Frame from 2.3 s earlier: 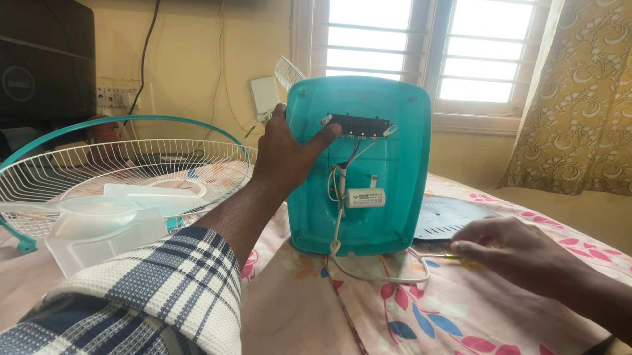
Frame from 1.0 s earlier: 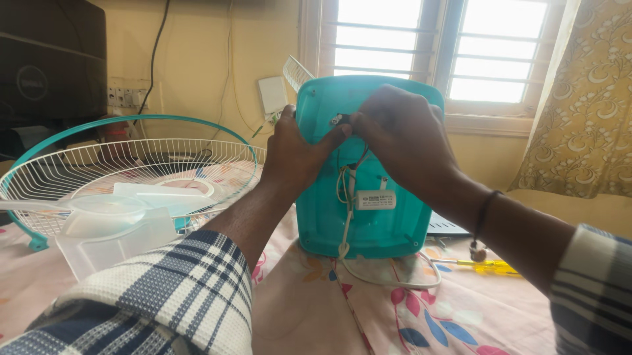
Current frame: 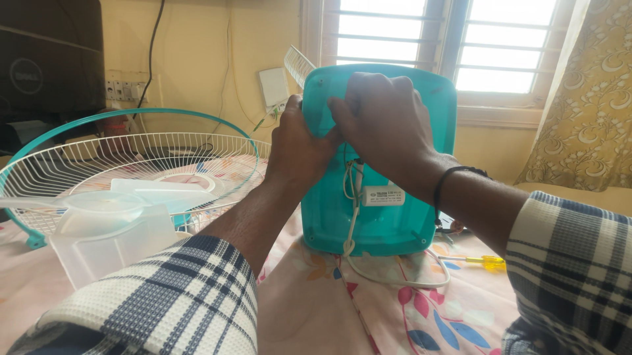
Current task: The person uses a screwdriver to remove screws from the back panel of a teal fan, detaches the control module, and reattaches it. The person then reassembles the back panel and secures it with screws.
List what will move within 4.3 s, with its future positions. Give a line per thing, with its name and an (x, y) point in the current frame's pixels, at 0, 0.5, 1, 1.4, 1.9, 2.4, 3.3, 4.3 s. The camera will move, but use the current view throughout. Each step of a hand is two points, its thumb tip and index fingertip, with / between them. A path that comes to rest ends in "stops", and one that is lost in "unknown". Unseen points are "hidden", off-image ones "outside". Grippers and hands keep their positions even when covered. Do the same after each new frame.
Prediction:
right hand: (331, 101)/(353, 107) (335, 110)/(353, 114) (330, 110)/(358, 106) (338, 104)/(354, 117) (336, 109)/(353, 112) (339, 114)/(350, 116) (342, 115)/(354, 117) (432, 153)/(433, 141)

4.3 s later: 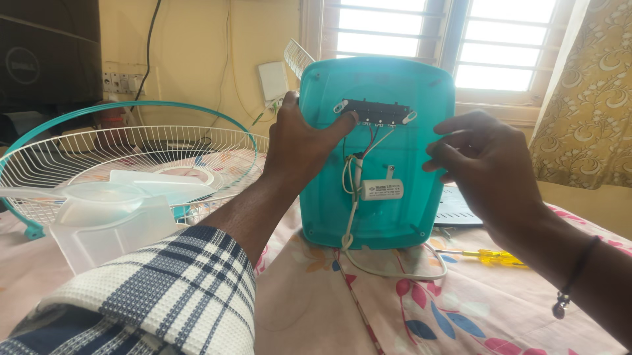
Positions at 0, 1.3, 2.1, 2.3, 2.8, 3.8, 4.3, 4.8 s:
yellow-handled screwdriver: (488, 256) (488, 256) (488, 256) (488, 256) (485, 254) (490, 199) (460, 185) (462, 191)
left hand: (353, 118)/(321, 106) (351, 122)/(316, 110) (348, 124)/(314, 114) (347, 125)/(302, 112) (355, 130)/(299, 102) (353, 135)/(311, 83) (366, 178)/(348, 135) (370, 161)/(278, 85)
right hand: (432, 149)/(433, 136) (482, 242)/(487, 222) (418, 166)/(412, 169) (454, 185)/(453, 183) (483, 268)/(475, 254) (472, 204)/(467, 213) (444, 188)/(447, 196) (447, 190)/(443, 180)

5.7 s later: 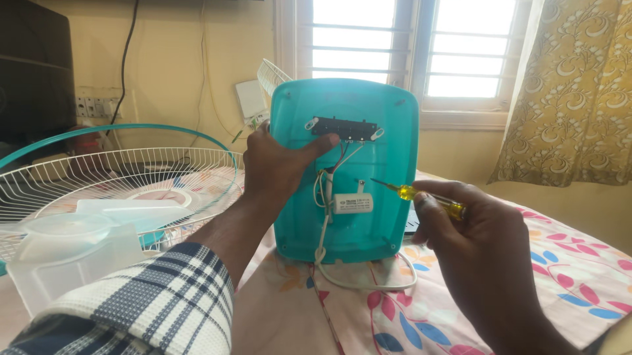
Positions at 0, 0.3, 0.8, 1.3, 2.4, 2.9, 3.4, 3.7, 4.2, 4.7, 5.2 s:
yellow-handled screwdriver: (413, 194) (407, 197) (404, 198) (401, 197) (399, 216) (399, 197) (391, 203) (393, 205) (400, 199) (396, 206) (388, 213)
right hand: (423, 204)/(414, 193) (422, 203)/(412, 206) (420, 204)/(407, 199) (409, 198)/(400, 198) (396, 234)/(376, 194) (394, 190)/(395, 200) (384, 212)/(380, 198) (376, 212)/(382, 183) (381, 193)/(400, 199) (380, 201)/(390, 199) (391, 204)/(401, 220)

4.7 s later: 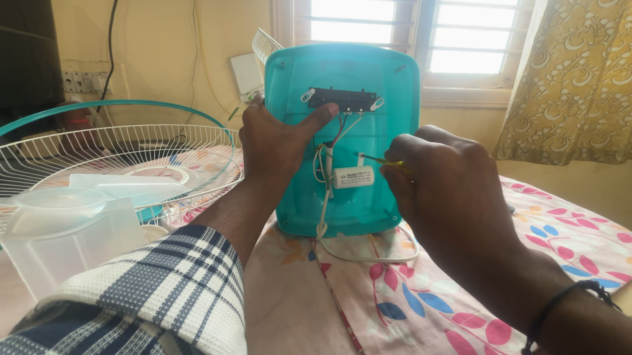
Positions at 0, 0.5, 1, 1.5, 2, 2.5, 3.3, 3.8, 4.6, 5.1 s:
yellow-handled screwdriver: (400, 167) (390, 179) (390, 170) (398, 176) (406, 176) (405, 167) (402, 165) (398, 167) (403, 169) (410, 163)
right hand: (381, 167)/(392, 166) (391, 173)/(401, 190) (383, 171)/(398, 179) (387, 183)/(407, 182) (403, 194)/(407, 185) (406, 173)/(401, 166) (385, 165)/(388, 155) (390, 158)/(395, 150) (391, 177)/(383, 164) (414, 174)/(414, 171)

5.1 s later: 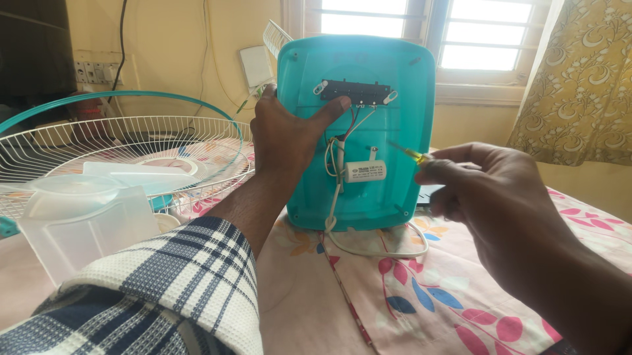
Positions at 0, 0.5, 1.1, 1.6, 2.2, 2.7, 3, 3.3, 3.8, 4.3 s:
right hand: (426, 169)/(425, 166) (423, 169)/(419, 175) (425, 171)/(421, 177) (415, 160)/(416, 160) (397, 162)/(399, 158) (405, 159)/(419, 155) (407, 173)/(412, 161) (409, 176)/(437, 161) (421, 196)/(412, 178) (409, 167)/(417, 161)

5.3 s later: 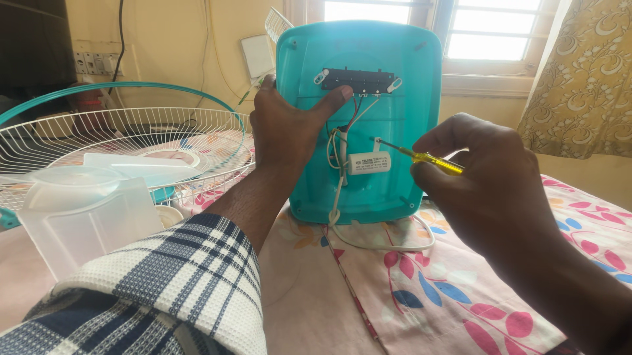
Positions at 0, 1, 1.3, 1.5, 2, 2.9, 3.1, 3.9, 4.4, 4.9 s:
yellow-handled screwdriver: (423, 158) (420, 158) (422, 159) (422, 162) (427, 157) (460, 216) (453, 219) (457, 230) (457, 230) hidden
right hand: (419, 167)/(423, 158) (414, 163)/(422, 157) (412, 168)/(412, 159) (413, 172)/(413, 161) (428, 171)/(423, 155) (462, 227)/(462, 218) (463, 226)/(459, 212) (410, 124)/(408, 149) (376, 138)/(387, 158) (376, 149)/(389, 158)

